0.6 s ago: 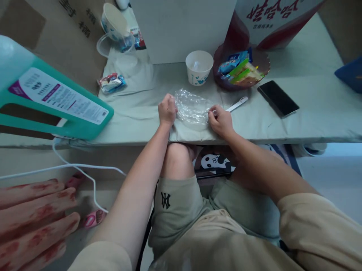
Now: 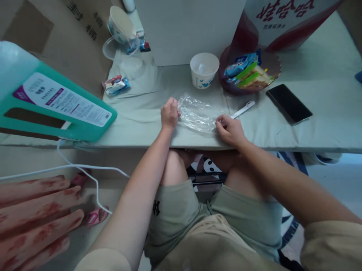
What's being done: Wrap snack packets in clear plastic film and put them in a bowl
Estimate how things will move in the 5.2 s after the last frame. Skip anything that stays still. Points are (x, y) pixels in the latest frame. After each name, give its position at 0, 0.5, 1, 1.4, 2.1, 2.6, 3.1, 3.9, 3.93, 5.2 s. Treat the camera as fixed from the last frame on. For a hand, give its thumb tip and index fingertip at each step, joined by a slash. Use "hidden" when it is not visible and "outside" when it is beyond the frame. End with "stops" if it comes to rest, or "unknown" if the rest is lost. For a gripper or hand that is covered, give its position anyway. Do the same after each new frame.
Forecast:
clear plastic film: (197, 114) (205, 114) (204, 122) (207, 126) (197, 128) (201, 106) (206, 107) (203, 116) (203, 116) (199, 110)
left hand: (175, 97)/(178, 107) (178, 105)/(174, 107) (178, 104)/(176, 111) (183, 116)/(181, 107) (175, 113)/(167, 108) (179, 96)/(181, 83) (190, 110)/(193, 108) (192, 119)/(203, 118) (192, 119)/(203, 117) (189, 109)/(189, 106)
right hand: (216, 123)/(217, 125) (235, 122)/(237, 118) (228, 130)/(236, 117) (228, 135)/(237, 115) (236, 136)/(239, 135) (200, 120)/(203, 121) (221, 111)/(224, 106) (209, 120)/(207, 117) (208, 119)/(206, 118) (206, 115)/(210, 114)

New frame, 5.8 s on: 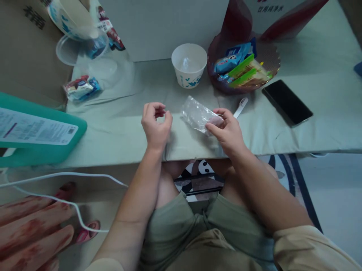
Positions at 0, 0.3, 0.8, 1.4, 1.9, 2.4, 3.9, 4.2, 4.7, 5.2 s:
clear plastic film: (200, 115) (201, 125) (176, 68) (190, 64) (187, 64) stops
clear plastic film: hidden hidden hidden hidden hidden hidden (183, 108) (191, 113) (189, 117) (193, 115)
blue and red snack packet bundle: (82, 88) (82, 88) (82, 88) (82, 88) (82, 88) (77, 97) (175, 111) (185, 115) stops
white utility knife: (240, 108) (240, 108) (240, 108) (240, 108) (240, 108) hidden (225, 117) (216, 106) (190, 116) (229, 111)
left hand: (174, 115)/(170, 110) (205, 130)/(201, 114) (170, 78)/(167, 74) (184, 55)/(190, 55) (139, 114)/(142, 119) (151, 122)/(151, 129) (173, 115)/(159, 95) (180, 120)/(178, 106) (185, 126)/(178, 98) (184, 122)/(181, 106)
right hand: (205, 125)/(212, 117) (202, 130)/(206, 130) (204, 115)/(202, 117) (210, 114)/(210, 115) (147, 115)/(144, 113) (79, 97)/(69, 94) (232, 116)/(224, 113) (221, 113)/(212, 108) (199, 118)/(195, 118) (232, 113)/(231, 110)

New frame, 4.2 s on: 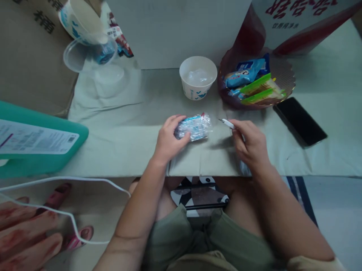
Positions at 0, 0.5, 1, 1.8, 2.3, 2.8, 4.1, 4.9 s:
clear plastic film: (199, 126) (197, 131) (201, 129) (203, 133) (196, 136) (190, 156) (197, 147) (192, 144)
blue and red snack packet bundle: (192, 127) (195, 131) (195, 129) (192, 134) (192, 135) (191, 136) (313, 54) (272, 68)
white utility knife: (229, 124) (200, 131) (240, 126) (245, 127) (248, 129) stops
left hand: (188, 133)/(186, 118) (192, 139)/(187, 111) (192, 136)/(189, 119) (148, 123)/(141, 121) (162, 128)/(161, 122) (162, 129)/(154, 131) (165, 127)/(165, 127) (163, 126)/(161, 129)
right hand: (232, 130)/(223, 123) (209, 134)/(204, 132) (243, 128)/(241, 125) (251, 120)/(244, 115) (213, 149)/(209, 153) (217, 145)/(212, 147) (253, 91)/(254, 73) (212, 177)/(204, 172)

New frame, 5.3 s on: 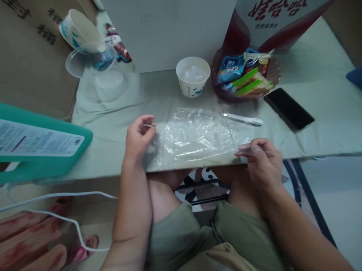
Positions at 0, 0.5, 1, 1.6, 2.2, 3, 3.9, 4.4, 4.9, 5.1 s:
clear plastic film: (198, 137) (216, 144) (211, 147) (191, 151) (194, 138) (194, 143) (196, 126) (197, 123) (195, 137) (187, 138)
left hand: (158, 129)/(158, 120) (187, 146)/(184, 144) (177, 140)/(174, 139) (183, 143)/(179, 121) (194, 134)/(192, 128) (191, 131)/(191, 128) (186, 131)/(184, 127) (178, 131)/(182, 133) (171, 139)/(184, 134) (172, 139)/(181, 131)
right hand: (251, 144)/(250, 148) (261, 144)/(257, 150) (250, 146)/(257, 139) (201, 146)/(198, 139) (198, 130)/(203, 128) (198, 129)/(207, 128) (200, 127)/(206, 124) (208, 128)/(209, 126) (208, 138)/(206, 114) (195, 151)/(192, 149)

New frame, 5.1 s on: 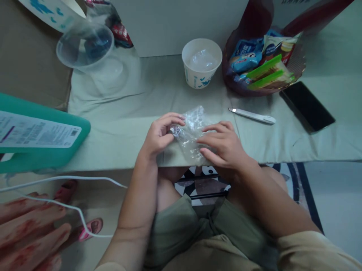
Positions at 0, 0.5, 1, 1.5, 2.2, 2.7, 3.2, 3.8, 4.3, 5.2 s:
clear plastic film: (191, 134) (197, 144) (196, 135) (207, 119) (175, 93) hidden hidden (203, 55) stops
film-wrapped dark red snack packet: hidden hidden hidden hidden hidden hidden hidden hidden outside (93, 29)
left hand: (174, 135)/(184, 127) (184, 136)/(176, 105) (181, 125)/(181, 126) (162, 115)/(158, 115) (181, 96)/(167, 101) (204, 65)/(203, 62) (213, 56)/(200, 60) (181, 108)/(173, 119) (160, 125)/(146, 134) (169, 133)/(165, 142)
right hand: (198, 150)/(196, 146) (199, 140)/(199, 121) (212, 126)/(211, 125) (207, 128)/(217, 120) (220, 108)/(219, 108) (225, 111)/(222, 112) (223, 112)/(220, 112) (210, 122)/(209, 123) (121, 65)/(109, 63) (103, 52)/(99, 34)

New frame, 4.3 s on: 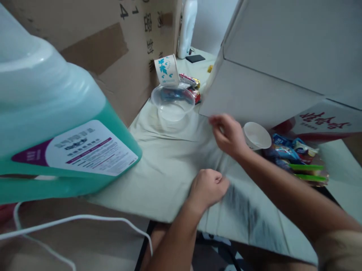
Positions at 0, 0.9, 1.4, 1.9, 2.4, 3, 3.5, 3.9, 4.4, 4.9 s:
white utility knife: (292, 195) (292, 195) (292, 195) (292, 195) (292, 195) (278, 182) (281, 182) (312, 191) (305, 197) (309, 195)
film-wrapped red and light blue snack: (194, 96) hidden hidden (251, 190) (291, 209) (251, 192) (255, 196) (260, 202) (267, 194) (272, 197)
film-wrapped dark red snack packet: (188, 81) (180, 88) (193, 104) (228, 142) stops
film-wrapped white snack packet: hidden hidden (179, 107) (209, 145) stops
left hand: (225, 183)/(214, 189) (228, 192)/(222, 200) (228, 189)/(221, 195) (226, 175)/(215, 186) (287, 209)/(263, 185) (257, 193)/(250, 169) (255, 197)/(247, 171) (250, 210)/(252, 181) (264, 205)/(254, 182) (271, 209)/(261, 183)
right hand: (213, 126)/(205, 123) (178, 101)/(180, 90) (195, 125)/(191, 109) (238, 188)/(244, 167) (292, 198)/(273, 194) (283, 189)/(276, 181) (281, 191)/(275, 176) (319, 198)/(318, 188) (323, 192)/(307, 188) (331, 190)/(305, 184)

